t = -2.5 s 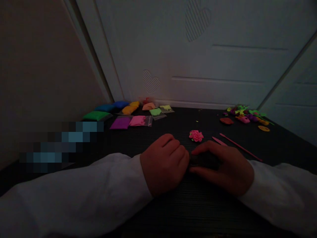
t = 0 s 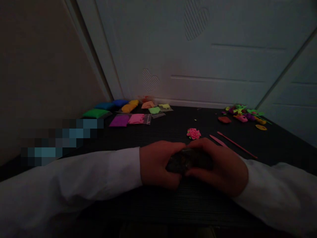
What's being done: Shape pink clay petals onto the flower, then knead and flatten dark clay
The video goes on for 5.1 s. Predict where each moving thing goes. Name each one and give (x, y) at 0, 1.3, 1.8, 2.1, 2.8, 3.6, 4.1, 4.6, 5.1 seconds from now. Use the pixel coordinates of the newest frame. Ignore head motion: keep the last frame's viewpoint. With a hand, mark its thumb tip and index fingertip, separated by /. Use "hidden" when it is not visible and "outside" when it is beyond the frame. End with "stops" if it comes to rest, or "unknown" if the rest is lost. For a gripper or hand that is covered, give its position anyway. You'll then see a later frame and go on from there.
small clear bag of dark clay: (182, 161) (183, 159) (183, 162) (184, 161) (181, 165) (174, 146) (181, 164) (163, 128) (165, 129)
left hand: (178, 180)/(185, 167) (176, 163)/(183, 155) (173, 155)/(182, 161) (178, 157)/(181, 162) (180, 172)/(181, 170) (180, 155)/(178, 151) (186, 172)/(182, 169) (172, 131)/(167, 133) (172, 133)/(167, 135)
right hand: (190, 172)/(188, 150) (197, 166)/(191, 156) (195, 171)/(190, 158) (194, 169)/(190, 156) (200, 167)/(191, 160) (195, 154)/(192, 139) (192, 167)/(191, 165) unknown

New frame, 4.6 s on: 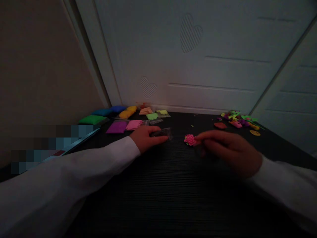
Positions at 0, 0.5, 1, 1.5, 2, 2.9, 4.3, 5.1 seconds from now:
small clear bag of dark clay: (161, 135) (163, 135) (165, 135) (170, 138) (168, 136) (168, 137) (175, 146) (183, 146)
left hand: (170, 138)/(165, 140) (170, 140)/(164, 142) (173, 139)/(168, 141) (176, 142)/(176, 138) (174, 140)/(174, 138) (174, 147)/(173, 130) (181, 158)/(185, 144) (182, 158)/(190, 135)

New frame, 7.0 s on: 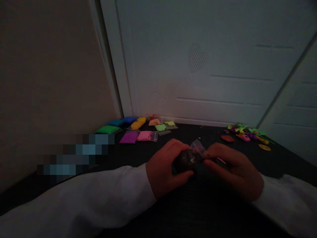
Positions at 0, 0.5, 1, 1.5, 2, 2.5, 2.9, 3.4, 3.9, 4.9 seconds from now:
small clear bag of dark clay: (189, 157) (189, 153) (189, 151) (188, 151) (189, 153) (191, 157) (190, 164) (192, 160) (189, 160) (194, 157)
left hand: (190, 174)/(194, 152) (185, 165)/(191, 146) (182, 159)/(189, 145) (180, 157)/(189, 145) (184, 161)/(189, 146) (193, 177)/(192, 151) (192, 182)/(195, 157) (191, 174)/(195, 154) (194, 176)/(193, 153) (192, 161)/(193, 157)
right hand: (206, 164)/(201, 161) (207, 163)/(207, 149) (208, 166)/(200, 147) (207, 170)/(198, 145) (206, 165)/(197, 148) (205, 168)/(208, 160) (208, 174)/(206, 166) (204, 168)/(208, 164) (205, 167)/(202, 161) (209, 162)/(209, 150)

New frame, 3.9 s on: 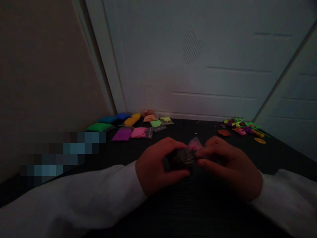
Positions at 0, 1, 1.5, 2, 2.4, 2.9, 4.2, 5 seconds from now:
small clear bag of dark clay: (183, 157) (188, 154) (187, 155) (184, 161) (187, 168) (196, 162) (198, 214) (202, 203)
left hand: (188, 174)/(188, 150) (186, 159)/(188, 153) (185, 160)/(187, 155) (183, 154)/(189, 164) (190, 163)/(199, 170) (193, 169)/(203, 164) (194, 182)/(188, 186) (192, 176)/(190, 181)
right hand: (199, 164)/(197, 158) (204, 159)/(204, 146) (207, 155)/(205, 149) (209, 155)/(198, 155) (203, 161)/(197, 156) (205, 166)/(197, 145) (201, 201)/(197, 207) (195, 182)/(192, 185)

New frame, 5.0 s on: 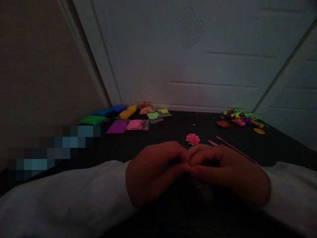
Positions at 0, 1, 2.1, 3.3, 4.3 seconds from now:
small clear bag of dark clay: (198, 193) (199, 193) (197, 187) (189, 170) (189, 166)
left hand: (188, 167)/(186, 172) (187, 167)/(184, 173) (186, 164)/(186, 168) (181, 149)/(179, 149) (181, 157)/(185, 156)
right hand: (191, 173)/(188, 176) (193, 174)/(191, 181) (191, 172)/(189, 176) (193, 154)/(191, 159) (195, 160)/(193, 158)

